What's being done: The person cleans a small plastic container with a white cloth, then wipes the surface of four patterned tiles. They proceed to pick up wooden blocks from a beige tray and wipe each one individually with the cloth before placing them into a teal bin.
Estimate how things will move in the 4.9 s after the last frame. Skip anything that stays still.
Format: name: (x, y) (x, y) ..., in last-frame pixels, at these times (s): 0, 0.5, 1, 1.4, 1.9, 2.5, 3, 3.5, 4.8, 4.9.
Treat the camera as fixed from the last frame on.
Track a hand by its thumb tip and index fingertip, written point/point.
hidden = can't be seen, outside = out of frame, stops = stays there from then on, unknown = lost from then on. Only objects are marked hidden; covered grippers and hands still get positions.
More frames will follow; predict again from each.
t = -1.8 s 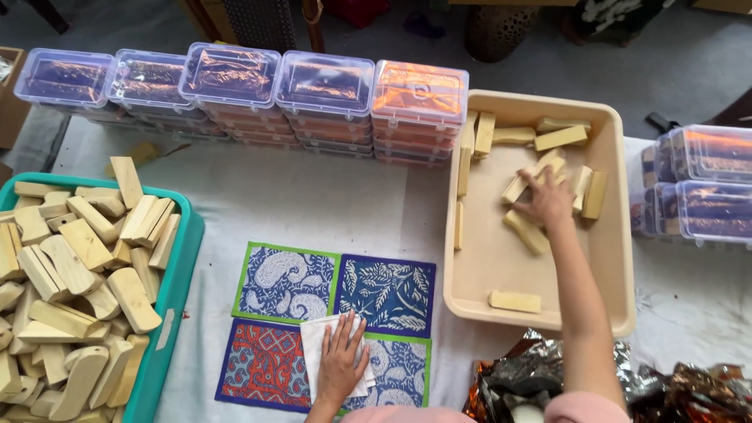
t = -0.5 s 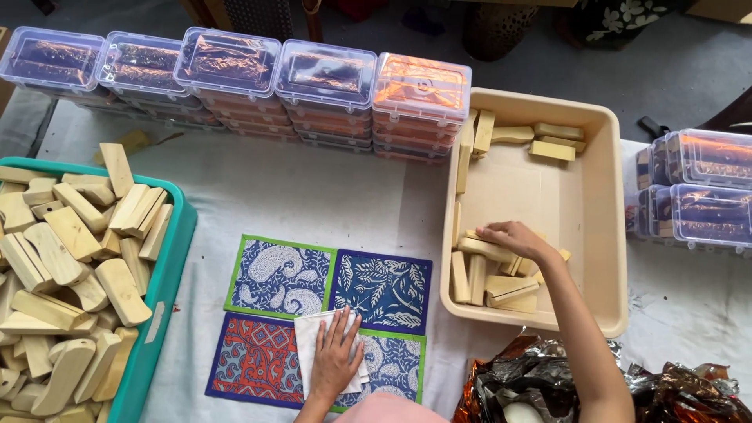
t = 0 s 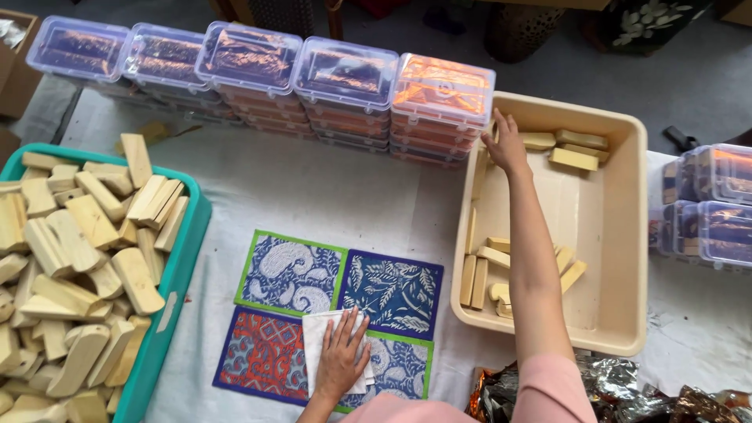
rectangular wooden block: (573, 159) (573, 159) (573, 159) (573, 159) (573, 159) (573, 159) (565, 159) (559, 250) stops
wooden block: (582, 140) (582, 140) (582, 140) (582, 140) (582, 140) (582, 140) (578, 141) (585, 259) stops
wooden block: (501, 145) (501, 145) (501, 145) (491, 157) (492, 183) hidden hidden hidden hidden hidden
wooden block: (487, 152) (487, 152) (487, 152) (484, 165) (482, 188) hidden hidden hidden hidden hidden
wooden block: (479, 176) (484, 199) (476, 238) stops
left hand: (369, 348)/(366, 319) (371, 348)/(368, 318) (371, 351)/(368, 322) (371, 353)/(367, 323) (368, 354)/(365, 323) (367, 352)/(363, 323) (366, 352)/(364, 322) (371, 353)/(368, 322) (332, 351)/(330, 329) (321, 350)/(320, 333)
right hand: (481, 133)/(496, 108) (492, 191)/(490, 194) (511, 174)/(518, 166) (484, 145)/(490, 126) (480, 170)/(488, 163) (553, 196)/(555, 181) (556, 157)/(578, 134) (537, 144)/(553, 160) (488, 359)/(499, 336) (464, 401)/(475, 369)

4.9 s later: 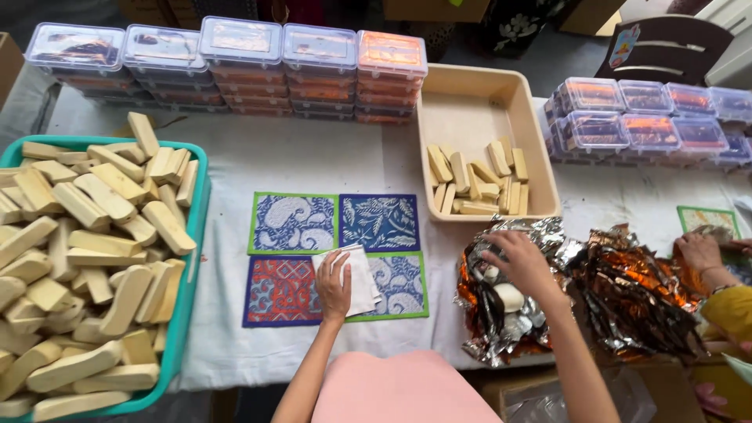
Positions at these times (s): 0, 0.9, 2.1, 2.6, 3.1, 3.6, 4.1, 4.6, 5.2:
white cloth: (347, 281) (345, 258) (343, 254) (343, 254) (343, 254) (344, 259) (299, 268) (379, 276) (414, 284)
yellowish wooden block: hidden hidden hidden hidden (499, 178) (367, 296) (352, 254) (348, 245) (353, 263)
pale wooden block: hidden hidden hidden hidden (506, 172) (391, 304) (374, 264) stops
left hand: (350, 266)/(347, 252) (334, 252)/(309, 239) (368, 274)/(354, 244) (365, 272)/(352, 245) (364, 276)/(351, 248) (330, 269)/(305, 251) (288, 271)/(283, 272) (392, 329)/(390, 303) (338, 278)/(340, 252)
right hand: (481, 257)/(483, 236) (386, 317)/(393, 286) (462, 156)/(478, 151) (464, 183)/(480, 172) (483, 180)/(497, 176) (382, 310)/(389, 298) (370, 278)/(382, 257) (406, 282)/(387, 267) (438, 292)/(425, 274)

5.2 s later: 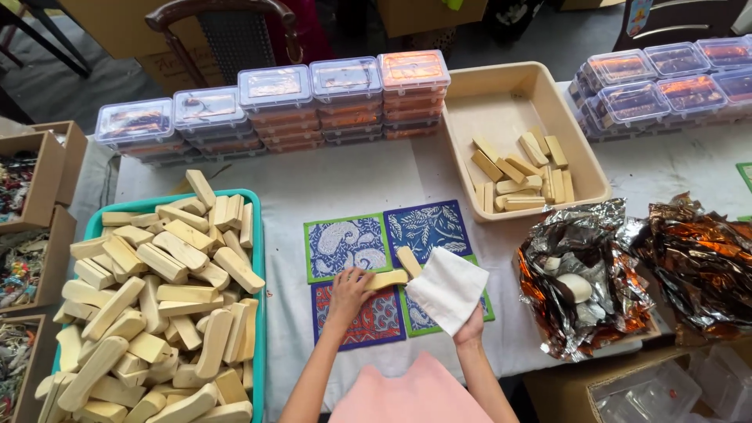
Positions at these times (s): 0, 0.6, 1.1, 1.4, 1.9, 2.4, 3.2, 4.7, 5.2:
white cloth: (448, 289) (413, 291) (404, 308) (420, 302) (394, 311) (420, 288) (405, 299) (410, 303) (409, 304)
yellowish wooden block: (387, 280) (409, 309) (393, 268) (403, 290) (387, 280) (403, 274) (408, 293) (411, 285) (412, 287)
left hand: (376, 295)/(373, 270) (414, 314)/(405, 293) (406, 301)/(370, 266) (393, 293)/(397, 283) (405, 315)/(371, 278) (395, 297)/(390, 289) (412, 314)/(379, 283) outside unknown
right hand: (473, 291)/(456, 277) (423, 281)/(417, 270) (407, 281)/(397, 278) (422, 274)/(415, 274) (399, 291)/(387, 287) (424, 264)/(416, 265) (412, 276)/(403, 272) stops

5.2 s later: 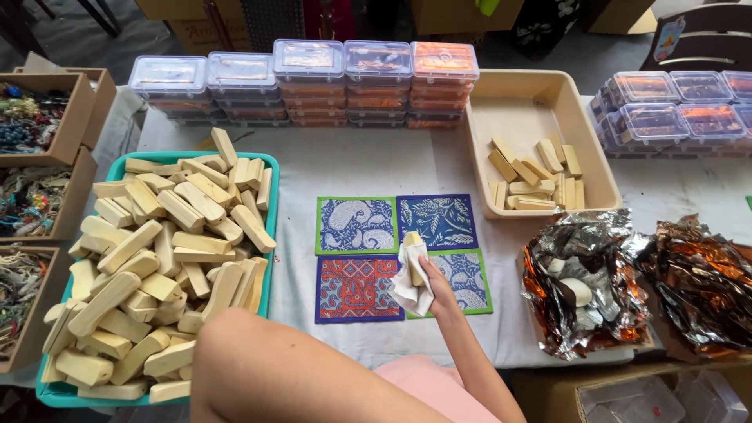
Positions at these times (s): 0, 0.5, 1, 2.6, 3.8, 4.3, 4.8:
white cloth: (410, 282) (411, 282) (414, 268) (418, 259) (424, 266) (428, 265) (421, 254)
yellowish wooden block: (415, 267) (417, 266) (410, 267) (382, 265) (381, 259) stops
pale wooden block: (412, 240) (412, 240) (412, 240) (412, 240) (412, 240) (412, 240) (409, 269)
right hand: (422, 255)/(414, 251) (425, 254)/(415, 251) (420, 263)/(414, 264) (427, 256)/(432, 244) (411, 269)/(415, 246) (419, 266)/(418, 248) (424, 254)/(418, 258)

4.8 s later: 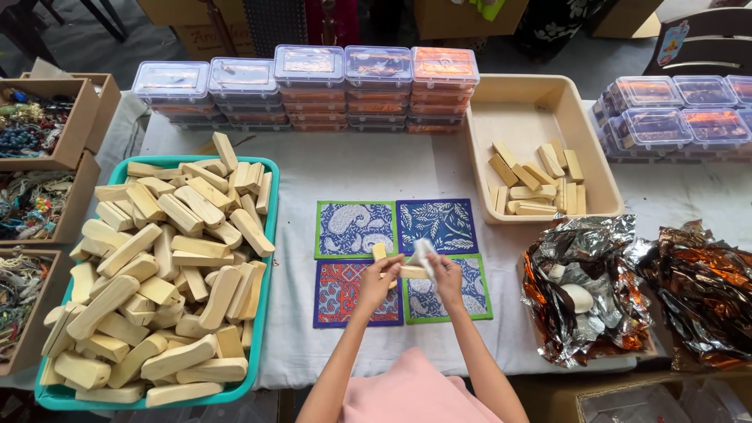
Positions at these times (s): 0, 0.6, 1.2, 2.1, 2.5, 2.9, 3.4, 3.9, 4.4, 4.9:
white cloth: (425, 256) (412, 278) (437, 251) (433, 252) (437, 254) (432, 256) (418, 272) (421, 257) (435, 249) (409, 282)
yellowish wooden block: (383, 263) (383, 263) (383, 263) (383, 263) (383, 263) (383, 263) (383, 263) (378, 262) (432, 274) (387, 263)
pale wooden block: (412, 271) (401, 262) (437, 270) (430, 276) (439, 284) (440, 283) (422, 256) (418, 267) stops
left hand: (398, 265)/(402, 254) (419, 289)/(399, 248) (434, 291)/(426, 264) (419, 280)/(411, 278) (430, 293)/(431, 285) (437, 309)/(433, 294) (415, 292)/(389, 258) (393, 282)/(386, 264) (436, 302)/(429, 274) (408, 281)/(370, 242)
right hand: (427, 256)/(422, 261) (417, 267)/(408, 263) (450, 254)/(442, 250) (457, 253)/(442, 247) (454, 256)/(435, 252) (448, 259)/(435, 258) (426, 267)/(425, 259) (433, 263)/(432, 255) (446, 251)/(437, 243) (413, 272)/(407, 267)

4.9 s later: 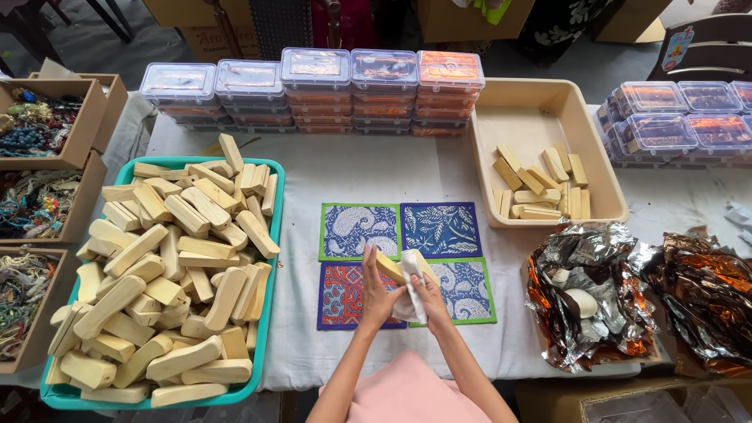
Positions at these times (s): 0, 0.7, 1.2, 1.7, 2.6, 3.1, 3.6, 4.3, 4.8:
white cloth: (411, 286) (417, 270) (429, 259) (394, 271) (315, 273) stops
yellowish wooden block: (390, 267) (416, 264) (403, 267) (381, 278) (396, 292) (390, 269) (388, 267) (385, 266) (402, 259)
left hand: (410, 285)/(372, 245) (424, 295)/(399, 256) (399, 277)/(380, 260) (407, 275)/(400, 271) (385, 293)/(396, 270) (385, 284)/(402, 271) (404, 277)/(381, 256) (383, 282)/(376, 265) (397, 270)/(397, 264)
right hand: (415, 275)/(408, 271) (430, 266)/(416, 264) (433, 266)/(437, 255) (409, 282)/(407, 259) (416, 283)/(421, 260) (421, 284)/(429, 265) (418, 285)/(427, 265) (418, 286)/(427, 266) (423, 271)/(426, 261)

